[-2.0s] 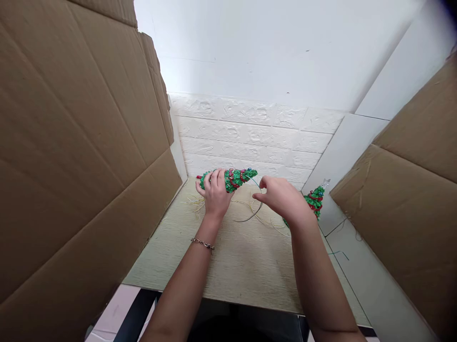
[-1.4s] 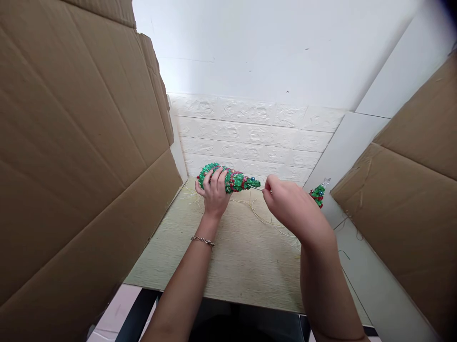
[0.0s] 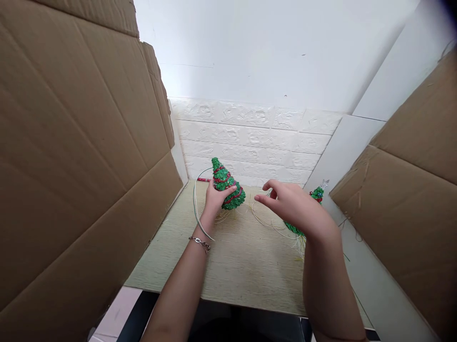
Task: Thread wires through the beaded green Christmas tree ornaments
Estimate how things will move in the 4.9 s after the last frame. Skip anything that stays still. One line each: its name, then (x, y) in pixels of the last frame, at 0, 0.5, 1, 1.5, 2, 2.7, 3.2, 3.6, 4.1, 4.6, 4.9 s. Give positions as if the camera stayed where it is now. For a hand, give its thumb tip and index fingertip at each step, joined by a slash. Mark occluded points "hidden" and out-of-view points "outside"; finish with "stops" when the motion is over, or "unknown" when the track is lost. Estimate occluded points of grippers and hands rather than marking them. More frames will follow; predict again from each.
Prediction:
small green Christmas tree ornament: (226, 186) (214, 183) (212, 180) (204, 183) (203, 187) (206, 188) (212, 186) stops
pale green wire: (195, 203) (178, 197) (169, 199) (171, 200) (172, 197) (176, 196) (183, 190) (198, 181) (178, 180) (177, 158) (177, 166)
left hand: (236, 186)/(225, 178) (218, 177)/(213, 174) (217, 176)/(211, 173) (215, 181)/(200, 178) (211, 185)/(195, 180) (210, 180)/(190, 174) (187, 169)/(193, 168) (198, 169)/(197, 174) (189, 170)/(185, 168) (188, 158)/(191, 165) (195, 166)/(194, 173)
right hand: (257, 194)/(263, 193) (252, 189)/(257, 185) (212, 206)/(210, 199) (211, 215)/(212, 218) (212, 222)/(214, 231) stops

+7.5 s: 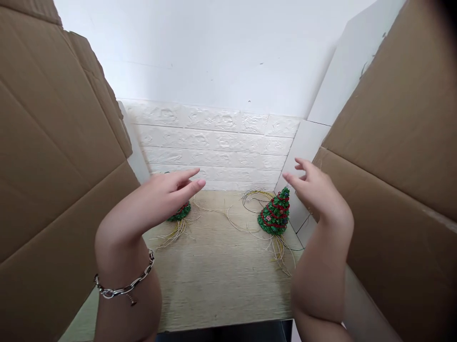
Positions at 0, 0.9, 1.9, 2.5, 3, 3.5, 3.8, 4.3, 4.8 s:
green Christmas tree ornament with star: (276, 213) (269, 195) (218, 181) (221, 182) (225, 182) (223, 182) (220, 181) (217, 178) (189, 165)
right hand: (287, 170)/(292, 160) (271, 178)/(281, 184) (246, 168)/(239, 166) (226, 202)/(223, 200) (228, 197)/(219, 193) (242, 191)/(238, 196) (242, 190)/(244, 196) (238, 194)/(243, 195) (233, 181)/(231, 187)

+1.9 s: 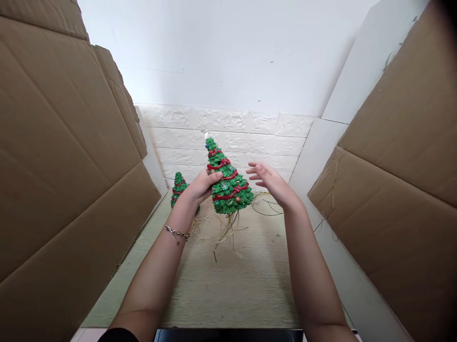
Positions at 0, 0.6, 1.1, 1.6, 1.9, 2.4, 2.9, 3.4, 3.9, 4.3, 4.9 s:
green Christmas tree ornament with star: (226, 181) (229, 182) (233, 182) (231, 182) (228, 182) (225, 178) (198, 166) (193, 163) (218, 176) (228, 189) (229, 189)
thin yellow wire: (235, 213) (235, 213) (235, 213) (235, 213) (235, 213) (235, 213) (235, 213) (233, 212) (255, 175) (245, 174) (255, 168)
left hand: (225, 174)/(231, 168) (227, 171)/(223, 158) (235, 171)/(228, 165) (223, 179)/(217, 154) (216, 161)/(217, 156) (225, 172)/(211, 146) (194, 151)/(184, 132) (183, 143)/(192, 139) (210, 156)/(218, 158) (226, 170)/(238, 176) (227, 172)/(237, 174)
right hand: (254, 169)/(247, 167) (233, 203)/(231, 201) (236, 198)/(227, 193) (250, 192)/(246, 197) (250, 191)/(252, 197) (246, 194)/(251, 196) (241, 181)/(239, 188) (234, 217)/(236, 216) (254, 171)/(255, 176) (242, 175)/(242, 174) (257, 163)/(255, 165)

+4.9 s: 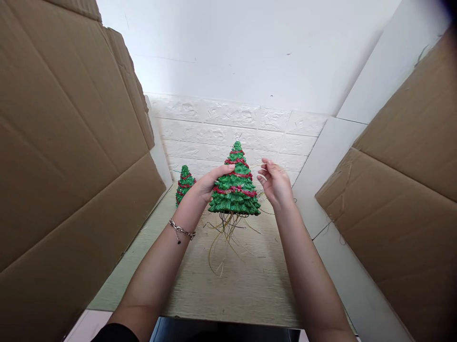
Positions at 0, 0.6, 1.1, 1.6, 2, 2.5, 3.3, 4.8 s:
green Christmas tree ornament with star: (235, 184) (220, 172) (220, 170) (222, 169) (224, 168) (225, 168) (217, 164) (219, 166)
thin yellow wire: (265, 164) (260, 172) (243, 187) (241, 190) (252, 218) (257, 219) (250, 194) (254, 185)
left hand: (236, 167)/(245, 170) (229, 160)/(223, 158) (231, 161)/(222, 154) (232, 165)/(219, 150) (234, 166)/(219, 148) (237, 168)/(221, 147) (225, 155)/(210, 145) (228, 161)/(211, 145)
right hand: (267, 160)/(264, 162) (261, 173)/(255, 176) (244, 188)/(256, 200) (244, 193)/(254, 202) (243, 197)/(249, 205) (241, 191)/(246, 200) (241, 190)/(242, 179) (264, 187)/(260, 190)

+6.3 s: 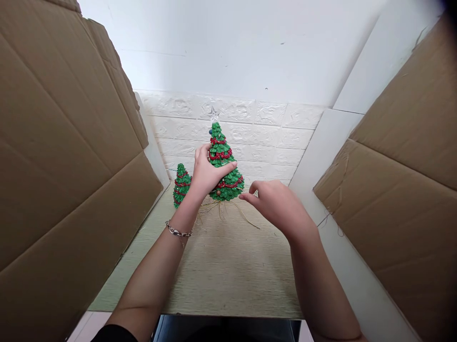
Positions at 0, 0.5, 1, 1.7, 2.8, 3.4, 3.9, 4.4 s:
green Christmas tree ornament with star: (222, 167) (221, 168) (213, 177) (228, 172) (212, 181) (206, 172) (199, 178) (201, 181)
left hand: (235, 164)/(217, 146) (232, 164)/(218, 146) (204, 157)/(220, 147) (218, 170)/(220, 146) (220, 163)/(218, 159) (207, 152)/(205, 145) (186, 153)/(197, 144) (175, 148)/(204, 144)
right hand: (243, 192)/(252, 199) (238, 188)/(253, 198) (243, 198)/(245, 208) (263, 191)/(264, 199) (230, 205)/(234, 208) (216, 204)/(227, 203) (231, 196)/(241, 196) (229, 201)/(241, 203)

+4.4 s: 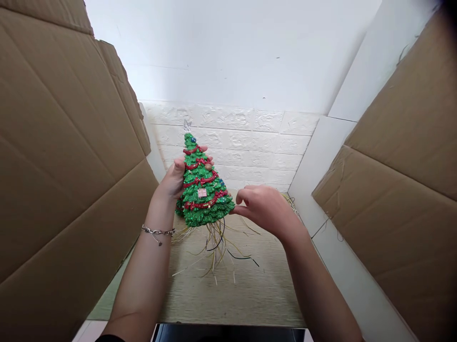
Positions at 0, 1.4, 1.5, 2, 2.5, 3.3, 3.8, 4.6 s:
green Christmas tree ornament with star: (202, 187) (205, 183) (204, 183) (202, 187) (209, 183) (208, 183) (212, 183) (202, 187)
left hand: (178, 157)/(205, 151) (210, 160)/(203, 157) (207, 160)/(200, 154) (195, 164)/(197, 151) (204, 159)/(206, 144) (212, 162)/(207, 157) (212, 157)/(205, 150) (201, 152)/(201, 147)
right hand: (230, 207)/(241, 209) (219, 207)/(230, 210) (217, 210)/(230, 210) (227, 204)/(242, 209) (231, 204)/(245, 209) (232, 201)/(245, 206) (231, 200)/(245, 201) (206, 220)/(223, 220)

